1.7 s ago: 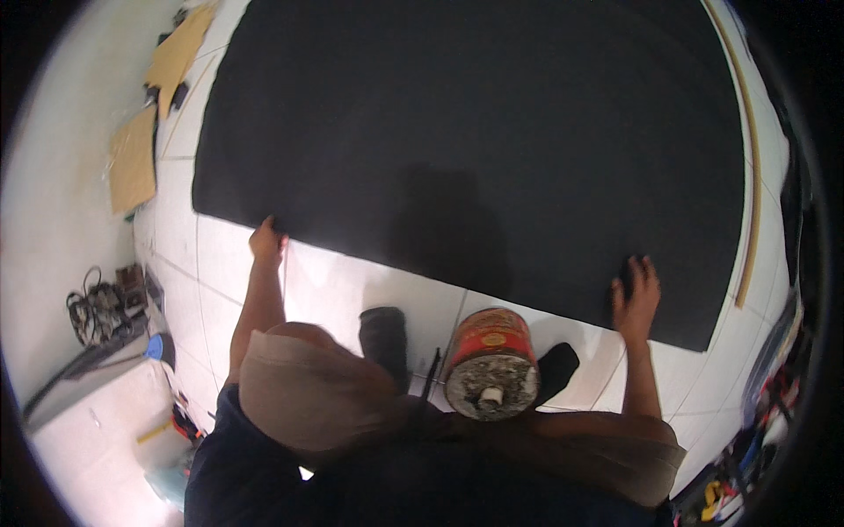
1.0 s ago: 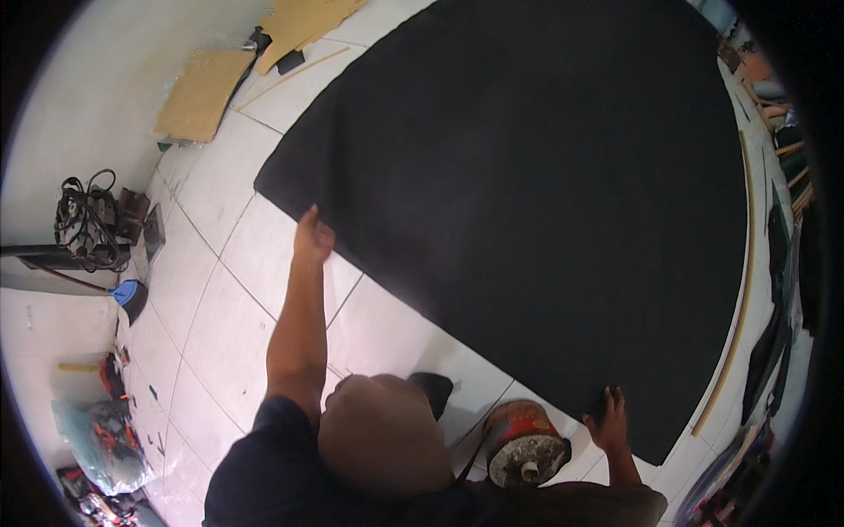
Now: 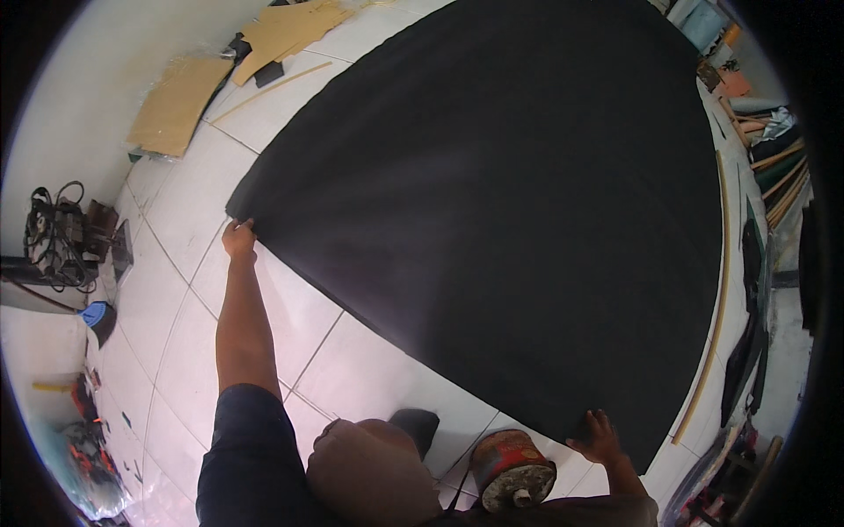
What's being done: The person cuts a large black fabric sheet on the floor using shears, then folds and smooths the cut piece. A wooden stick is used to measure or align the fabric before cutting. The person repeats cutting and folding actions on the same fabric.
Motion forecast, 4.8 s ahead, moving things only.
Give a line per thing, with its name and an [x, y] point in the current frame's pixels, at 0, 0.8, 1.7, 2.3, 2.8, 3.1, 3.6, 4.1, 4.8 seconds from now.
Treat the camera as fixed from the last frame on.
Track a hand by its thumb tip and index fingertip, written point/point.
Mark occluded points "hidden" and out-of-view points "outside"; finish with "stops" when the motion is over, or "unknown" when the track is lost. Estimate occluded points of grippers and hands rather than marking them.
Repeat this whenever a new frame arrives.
large black fabric sheet: [514, 184] [484, 186] [482, 237] [597, 253] [613, 262] [633, 266] [629, 258] [574, 89] [574, 89]
red glue can: [512, 472] [512, 472] [512, 472] [512, 472] [512, 472] [512, 472] [512, 472] [496, 470] [531, 440]
left hand: [251, 220]/[240, 217] [231, 209]/[228, 216] [302, 223]/[276, 202] [417, 308]/[421, 275] [421, 326]/[431, 288] [404, 347]/[430, 284] [389, 356]/[423, 279] [409, 365]/[425, 287] [415, 366]/[441, 294]
right hand: [568, 447]/[594, 412] [578, 440]/[598, 419] [574, 448]/[594, 419] [561, 445]/[581, 409] [594, 446]/[609, 419] [589, 431]/[607, 415] [640, 443]/[644, 446] [510, 502]/[501, 481] [547, 461]/[561, 444]

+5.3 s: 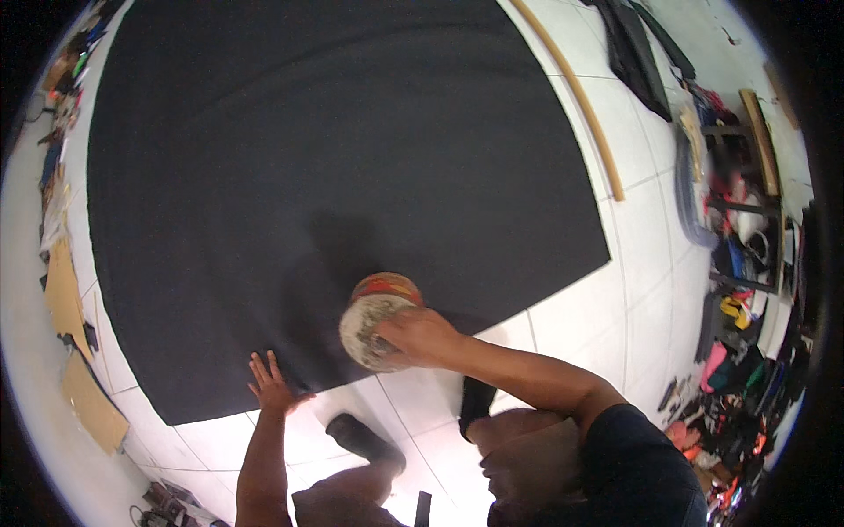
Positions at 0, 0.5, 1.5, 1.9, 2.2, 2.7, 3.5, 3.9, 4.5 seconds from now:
large black fabric sheet: [316, 132] [316, 132] [316, 132] [316, 132] [316, 132] [316, 132] [316, 132] [316, 132] outside
left hand: [312, 399]/[267, 354] [457, 483]/[423, 444] [633, 184]/[605, 181] outside unknown
right hand: [387, 354]/[382, 329] [561, 449]/[563, 425] [753, 161]/[745, 162] [742, 202]/[741, 211] [716, 104]/[719, 113] unknown

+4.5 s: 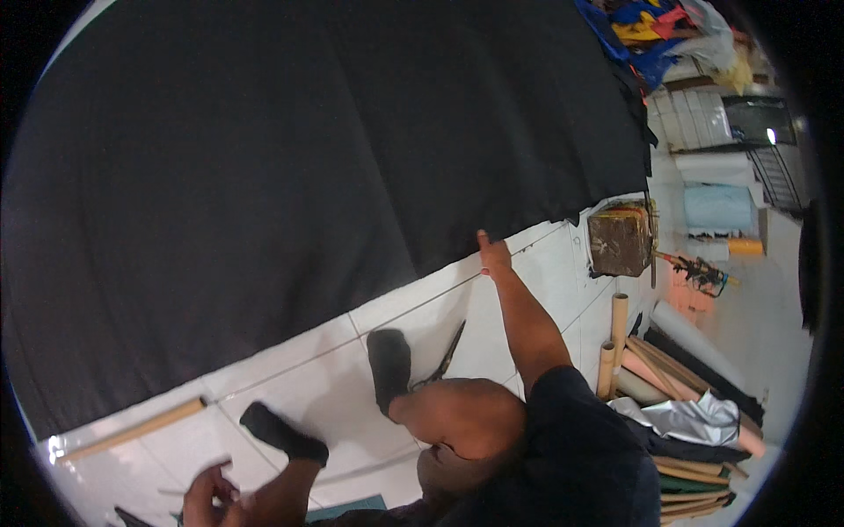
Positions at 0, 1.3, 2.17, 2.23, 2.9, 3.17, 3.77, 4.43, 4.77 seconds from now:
large black fabric sheet: [264, 138] [201, 218] [114, 236] [111, 235] [126, 241] [152, 232] [206, 237] [177, 247] [207, 235]
left hand: [233, 495]/[216, 467] [151, 378]/[148, 381] [111, 383]/[116, 383] [102, 383]/[106, 383] [153, 380]/[156, 381] [162, 379]/[164, 381] [146, 384]/[151, 390] [149, 384]/[153, 386] [154, 379]/[142, 392]
right hand: [477, 229]/[477, 250] [518, 186]/[502, 187] [506, 78]/[491, 73] [535, 72]/[519, 63] [468, 212]/[466, 221] [462, 218]/[460, 224] [439, 241]/[444, 249] [453, 240]/[459, 249] [462, 233]/[471, 240]

